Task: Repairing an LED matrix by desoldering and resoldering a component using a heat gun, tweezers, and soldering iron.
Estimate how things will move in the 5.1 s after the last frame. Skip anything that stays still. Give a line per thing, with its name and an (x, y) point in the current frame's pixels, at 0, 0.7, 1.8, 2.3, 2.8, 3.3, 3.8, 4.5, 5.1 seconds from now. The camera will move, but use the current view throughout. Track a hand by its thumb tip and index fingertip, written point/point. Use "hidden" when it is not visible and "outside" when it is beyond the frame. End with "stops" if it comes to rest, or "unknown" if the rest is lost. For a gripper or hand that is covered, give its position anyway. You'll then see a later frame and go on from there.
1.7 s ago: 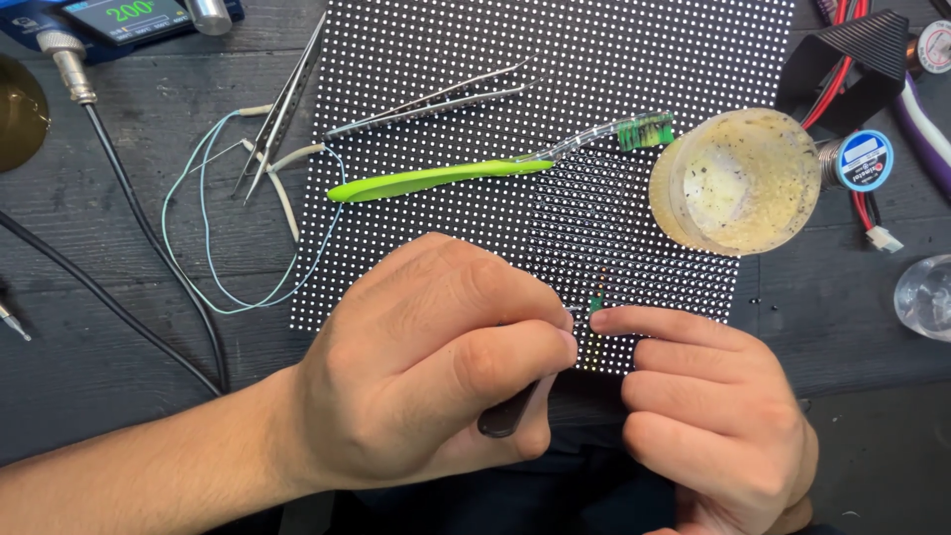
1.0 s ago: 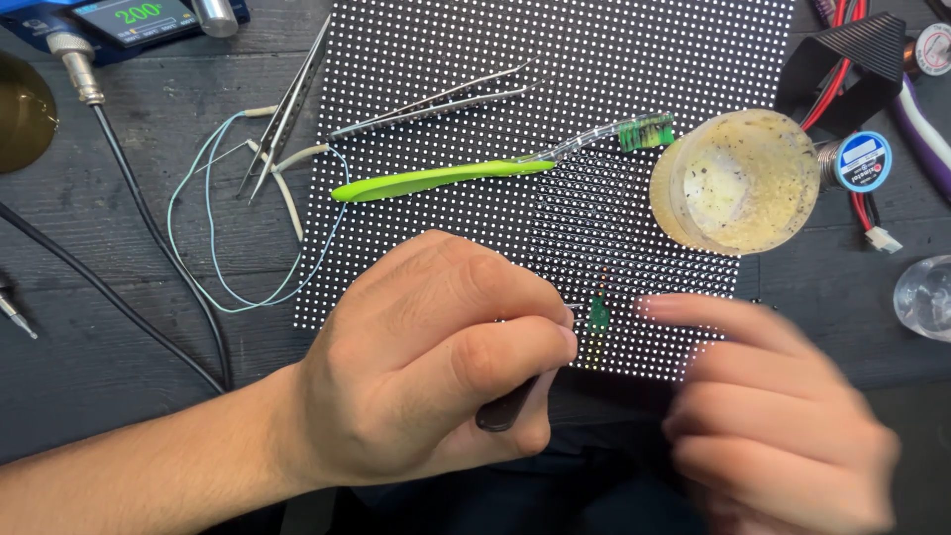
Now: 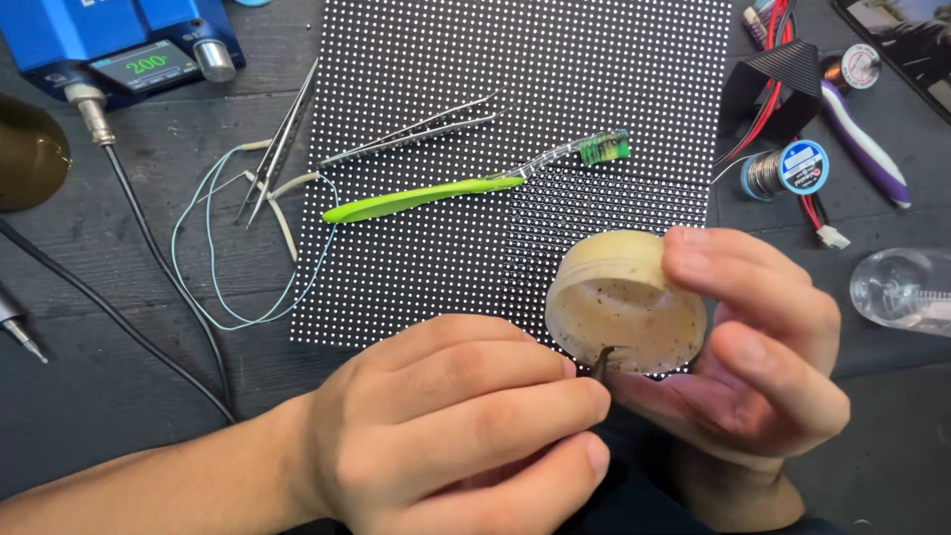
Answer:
black tweezers: (597, 369) (585, 352) hidden (506, 375) (515, 384) (512, 384) (489, 386) (481, 379) (486, 374)
round translucent flux jar: (626, 302) (612, 315) (652, 285) (683, 196) stops
left hand: (582, 441)/(578, 454) (569, 426)/(581, 409) (502, 402)/(531, 371) (535, 330)/(556, 322) (541, 346)/(560, 330) (528, 347)/(551, 338) (527, 332)/(531, 328) (515, 319)/(527, 320) (527, 352)/(527, 325)
right hand: (612, 382)/(739, 346) (614, 387)/(696, 374) (619, 361)/(747, 303) (660, 252)/(754, 170) (719, 491)/(701, 427) (629, 492)/(666, 457) (631, 518)/(640, 442) (629, 422)/(681, 459) (614, 448)/(655, 452)

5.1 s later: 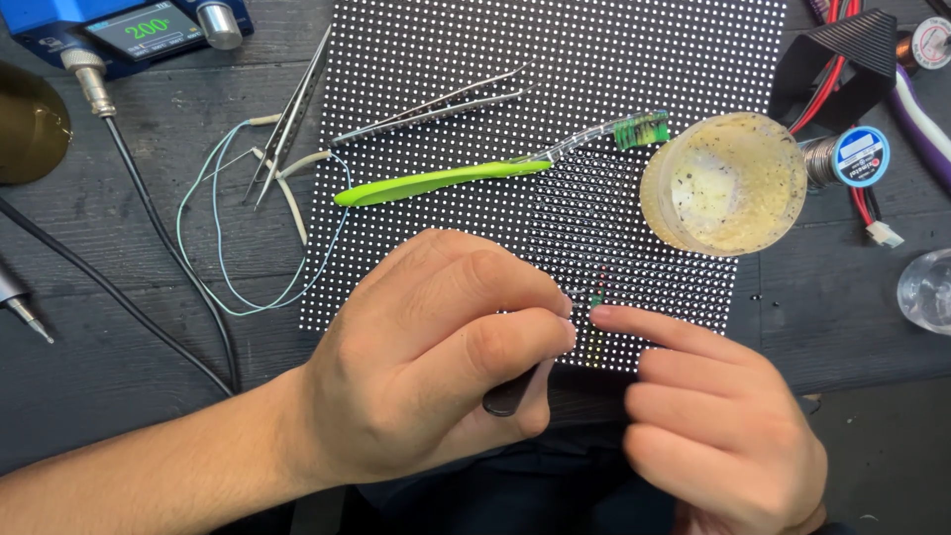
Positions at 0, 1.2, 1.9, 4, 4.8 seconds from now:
black tweezers: (511, 389) (515, 383) (462, 306) (462, 198) (462, 195)
left hand: (558, 367)/(558, 335) (547, 334)/(554, 333) (555, 299)/(546, 280) (499, 198)/(484, 211) (91, 20)/(32, 46)
right hand: (652, 476)/(689, 473) (677, 474)/(711, 490) outside/(930, 497) outside unknown

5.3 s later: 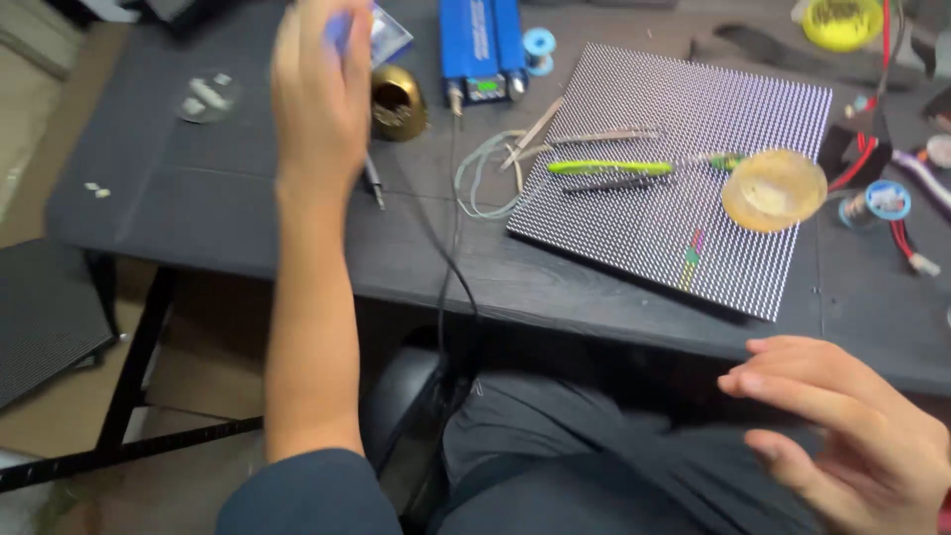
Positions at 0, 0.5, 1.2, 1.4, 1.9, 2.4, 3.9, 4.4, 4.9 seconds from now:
round translucent flux jar: (774, 190) (774, 190) (774, 190) (768, 185) (808, 101) (709, 87) stops
blue and yellow soldering iron: (339, 33) (318, 118) (312, 118) (295, 114) (633, 58) (664, 128) (712, 199) (713, 219) (706, 216)
blue solder wire spool with label: (875, 205) (875, 205) hidden hidden hidden hidden (718, 278) (714, 289) (718, 310)
left hand: (354, 17)/(361, 20) (335, 115)/(360, 114) (321, 112)/(351, 111) (284, 112)/(317, 100) (686, 24)/outside (676, 144)/(691, 116) (730, 242)/(733, 230) (734, 266)/(727, 257) (732, 252)/(722, 244)
right hand: (755, 440)/(748, 386) (644, 378)/(635, 313) (790, 271)/(824, 230) (763, 247)/(836, 146) (795, 141)/(846, 38) (764, 105)/(816, 24) (728, 263)/(812, 226) (740, 276)/(781, 248) (748, 285)/(797, 243)

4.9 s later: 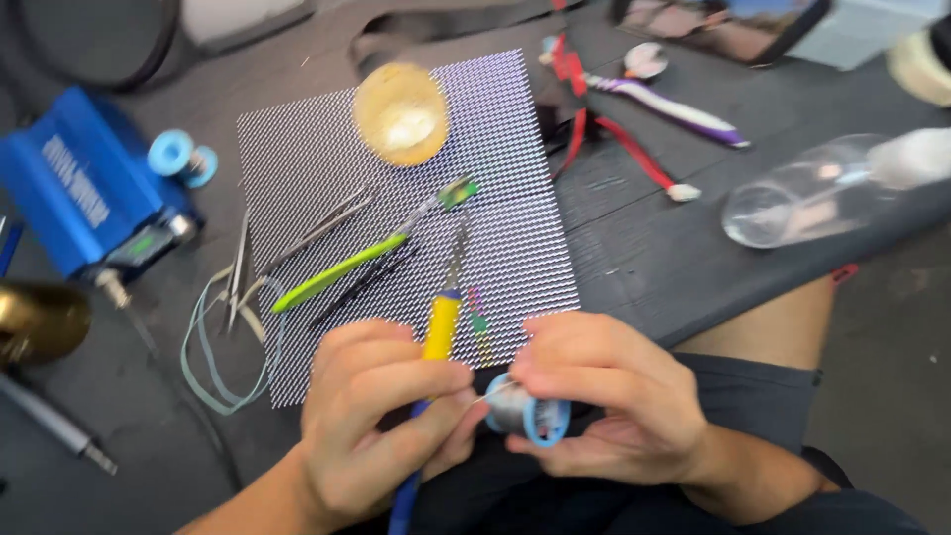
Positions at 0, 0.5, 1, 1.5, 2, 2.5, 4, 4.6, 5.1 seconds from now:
blue and yellow soldering iron: (429, 379) (297, 330) (302, 291) stops
blue solder wire spool with label: (526, 410) (546, 330) (530, 321) (522, 317) stops
left hand: (478, 412)/(464, 405) (315, 350)/(276, 305) (301, 286)/(294, 282) stops
right hand: (515, 446)/(532, 380) (519, 358)/(560, 309) (502, 354)/(542, 304) (493, 349)/(534, 302) stops

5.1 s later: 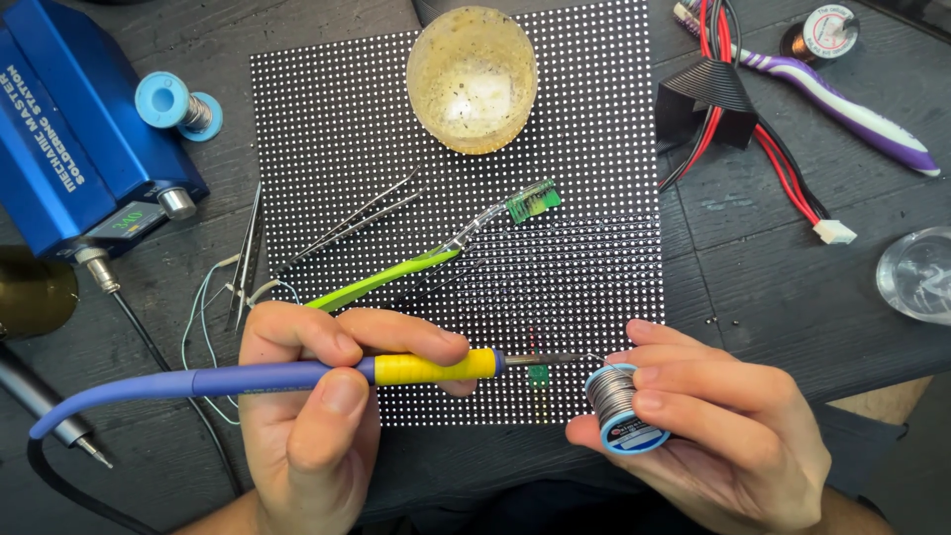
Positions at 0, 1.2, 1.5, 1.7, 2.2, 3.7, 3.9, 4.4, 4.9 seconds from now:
blue and yellow soldering iron: (354, 372) (336, 455) (430, 505) (447, 501) (466, 484) (467, 479) (466, 479) (470, 481) (473, 485)
blue solder wire spool with label: (627, 409) (678, 413) (669, 407) (658, 403) (653, 403) (650, 407) (649, 408) (647, 410) (646, 416)
left hand: (345, 377)/(340, 357) (360, 496)/(336, 438) (420, 528)/(474, 477) (467, 478)/(480, 495) (485, 467)/(497, 478) (482, 458)/(498, 476) (483, 458)/(497, 477) (480, 464)/(500, 484) (485, 471)/(501, 489)
right hand: (579, 434)/(649, 400) (640, 443)/(726, 393) (649, 444)/(711, 378) (640, 443)/(685, 374) (616, 438)/(684, 376) (615, 435)/(676, 385) (613, 435)/(670, 384) (612, 436)/(670, 391) (608, 443)/(662, 403)

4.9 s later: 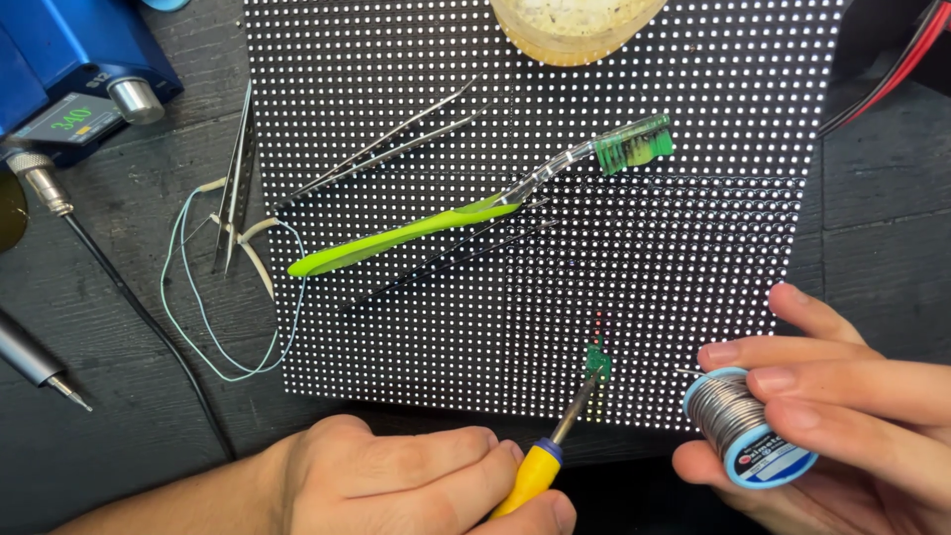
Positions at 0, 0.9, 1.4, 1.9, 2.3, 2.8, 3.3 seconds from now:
blue and yellow soldering iron: (522, 492) (519, 494) (356, 473) (370, 483) (374, 491) (377, 496) (472, 531)
blue solder wire spool with label: (747, 427) (725, 441) (708, 453) (723, 469) (726, 467) (734, 471) (767, 463)
left hand: (535, 473)/(560, 506) (530, 474)/(553, 504) (338, 482)/(357, 444) (392, 509)/(397, 459) outside/(397, 480) outside/(422, 506) outside/(487, 521)
right hand: (683, 446)/(779, 417) (668, 475)/(757, 431) (648, 485)/(743, 452) (663, 506)/(758, 475) (667, 506)/(762, 475) (676, 506)/(775, 476) (702, 490)/(836, 452)

